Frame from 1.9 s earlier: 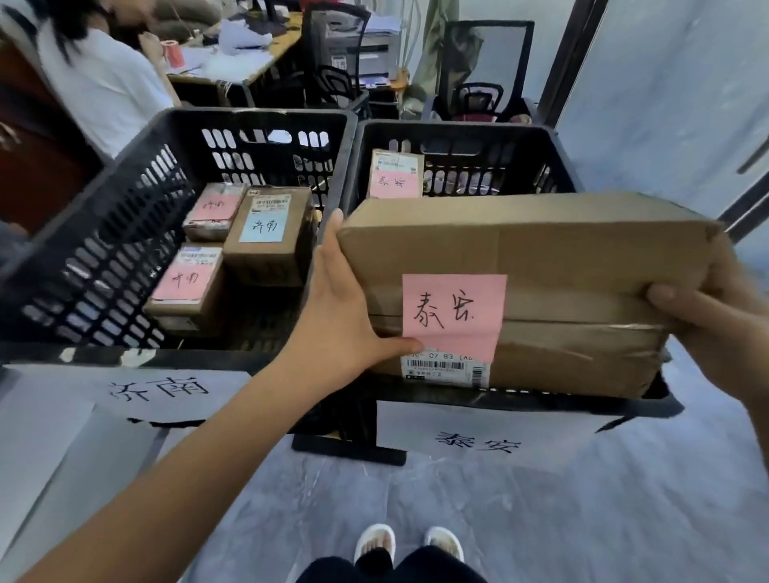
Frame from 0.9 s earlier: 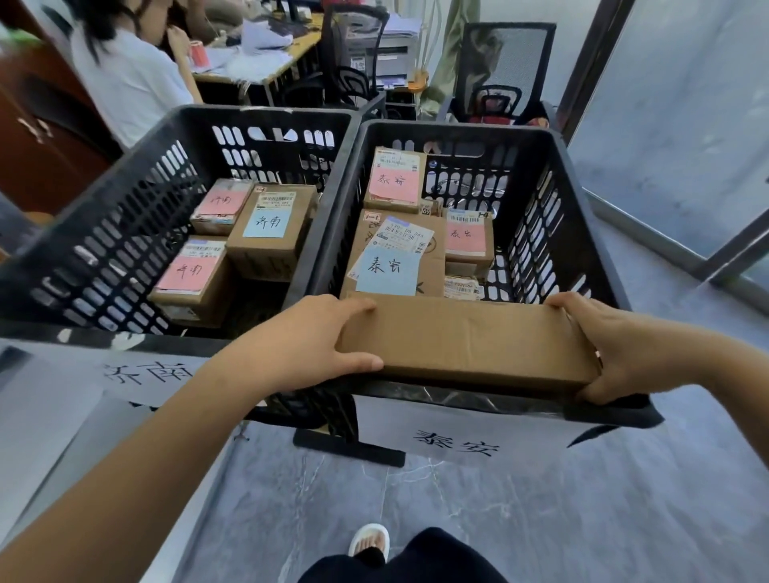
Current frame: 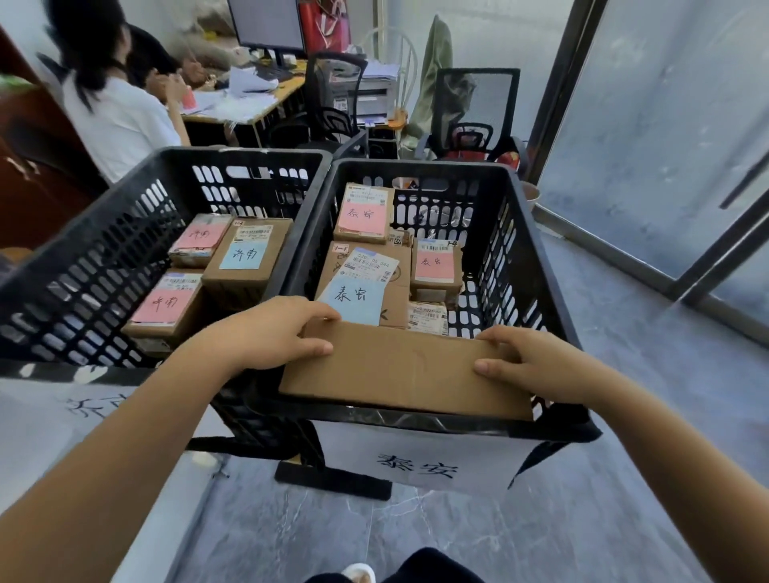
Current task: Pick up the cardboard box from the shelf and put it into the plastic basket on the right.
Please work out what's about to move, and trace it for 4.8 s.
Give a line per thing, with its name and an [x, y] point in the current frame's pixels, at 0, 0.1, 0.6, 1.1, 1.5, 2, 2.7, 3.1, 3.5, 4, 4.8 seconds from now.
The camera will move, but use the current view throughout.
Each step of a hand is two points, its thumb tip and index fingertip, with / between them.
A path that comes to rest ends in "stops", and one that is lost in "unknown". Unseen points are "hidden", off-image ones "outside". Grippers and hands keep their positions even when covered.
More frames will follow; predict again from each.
left hand: [338, 345]/[347, 313] [334, 343]/[339, 314] [363, 346]/[351, 300] [281, 399]/[242, 335] outside unknown
right hand: [467, 360]/[465, 337] [453, 359]/[454, 343] [440, 379]/[433, 317] [316, 426]/[299, 340] outside unknown

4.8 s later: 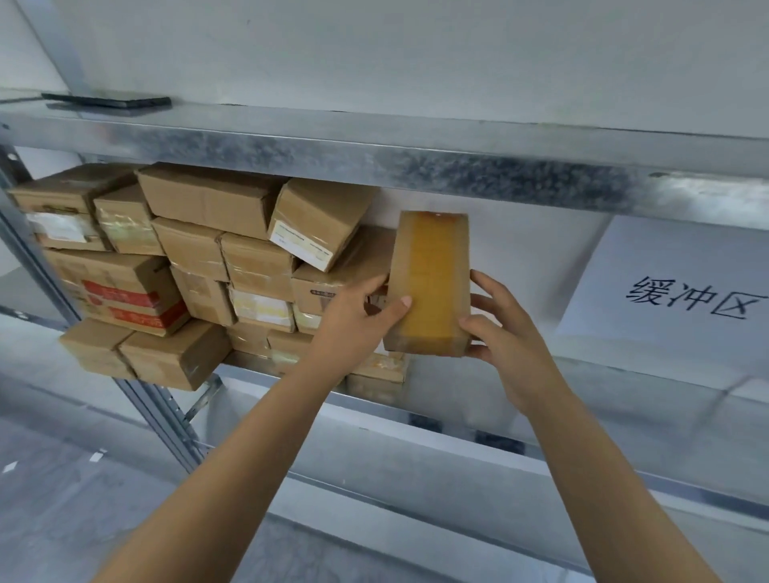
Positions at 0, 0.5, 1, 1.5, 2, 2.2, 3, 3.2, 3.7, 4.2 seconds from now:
narrow cardboard box with orange tape: [429, 282] [463, 332] [445, 363] [495, 380] outside outside hidden hidden hidden hidden
left hand: [413, 289]/[406, 268] [431, 339]/[431, 315] [416, 319]/[436, 321] [466, 387]/[468, 343] outside outside unknown
right hand: [456, 301]/[467, 265] [518, 354]/[500, 343] [502, 352]/[484, 349] [518, 397]/[534, 364] outside outside unknown

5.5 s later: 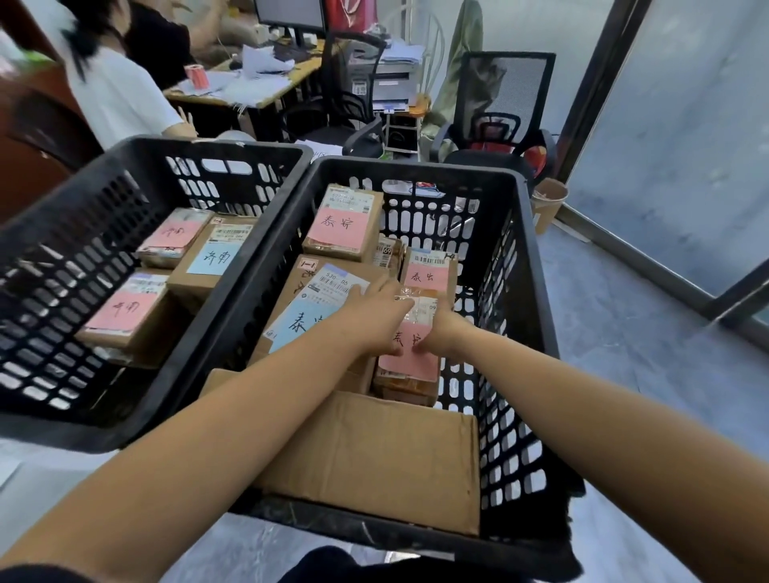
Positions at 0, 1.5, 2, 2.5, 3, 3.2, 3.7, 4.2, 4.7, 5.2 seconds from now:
left hand: [402, 348]/[411, 294] [343, 302]/[329, 240] outside unknown
right hand: [414, 346]/[445, 301] [345, 299]/[343, 222] outside unknown

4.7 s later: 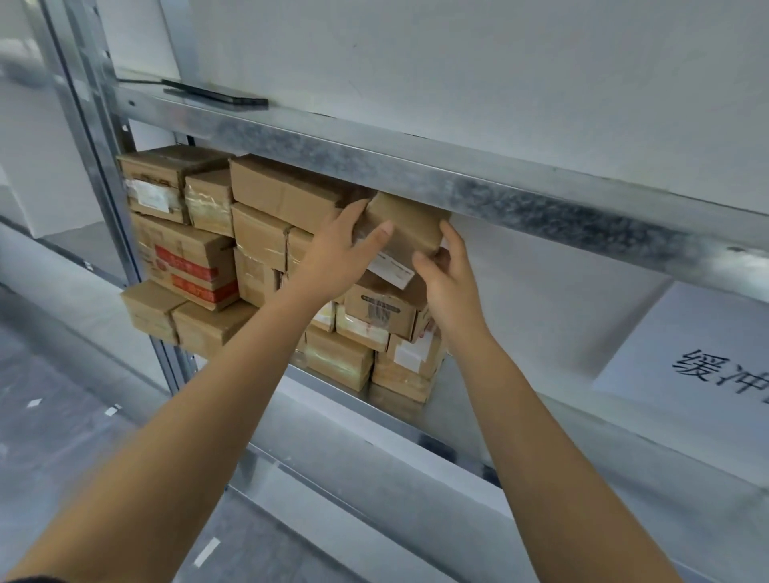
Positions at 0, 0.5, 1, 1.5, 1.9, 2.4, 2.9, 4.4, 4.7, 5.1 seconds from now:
small cardboard box with pink note: [400, 237] [471, 316] [524, 375] [559, 415] [571, 417] [643, 503] outside hidden hidden hidden
left hand: [391, 220]/[372, 202] [443, 317]/[431, 291] [486, 347]/[485, 352] [515, 349]/[522, 362] [529, 400]/[536, 372] [613, 515]/[577, 369] outside unknown
right hand: [413, 250]/[437, 217] [511, 348]/[533, 311] [598, 395]/[566, 386] [658, 421]/[606, 421] [641, 434]/[623, 415] outside/[714, 481] outside unknown

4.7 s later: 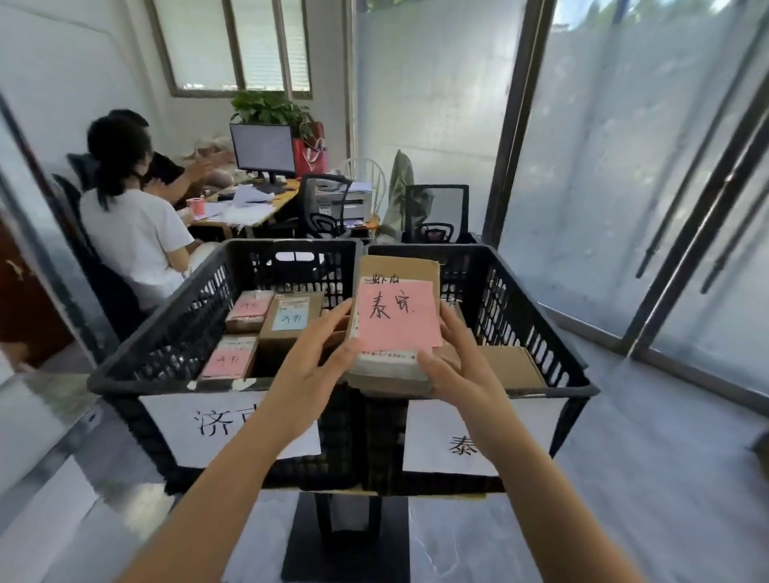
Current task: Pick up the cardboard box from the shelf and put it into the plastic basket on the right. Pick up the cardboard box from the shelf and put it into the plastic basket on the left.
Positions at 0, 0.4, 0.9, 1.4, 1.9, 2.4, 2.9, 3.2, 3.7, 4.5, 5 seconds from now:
small cardboard box with pink note: [394, 322] [466, 256] [437, 250] [427, 281] [427, 285] [429, 285] [443, 289] [449, 291] [446, 292] stops
left hand: [365, 329]/[359, 290] [447, 262]/[437, 236] [434, 264]/[425, 245] [421, 282]/[411, 275] [422, 291]/[416, 288] [425, 289]/[420, 290] [435, 290]/[431, 287] [445, 290]/[439, 291] [438, 291]/[435, 297] [429, 287]/[418, 276] [315, 310]/[284, 307]
right hand: [414, 356]/[429, 297] [481, 270]/[492, 238] [448, 261]/[452, 241] [439, 286]/[439, 272] [433, 302]/[437, 286] [436, 300]/[438, 282] [448, 296]/[452, 287] [461, 295]/[461, 292] [460, 294]/[457, 298] [429, 300]/[433, 278] [304, 316]/[292, 283]

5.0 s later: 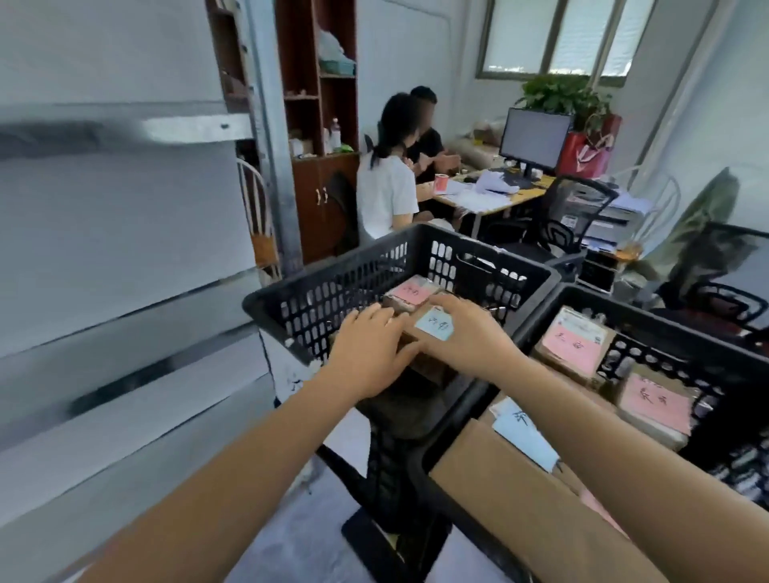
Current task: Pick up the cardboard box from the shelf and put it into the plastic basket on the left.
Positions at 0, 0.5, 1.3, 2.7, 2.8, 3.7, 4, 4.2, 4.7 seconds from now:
left hand: [425, 338]/[407, 316] outside unknown
right hand: [409, 339]/[425, 296] outside unknown

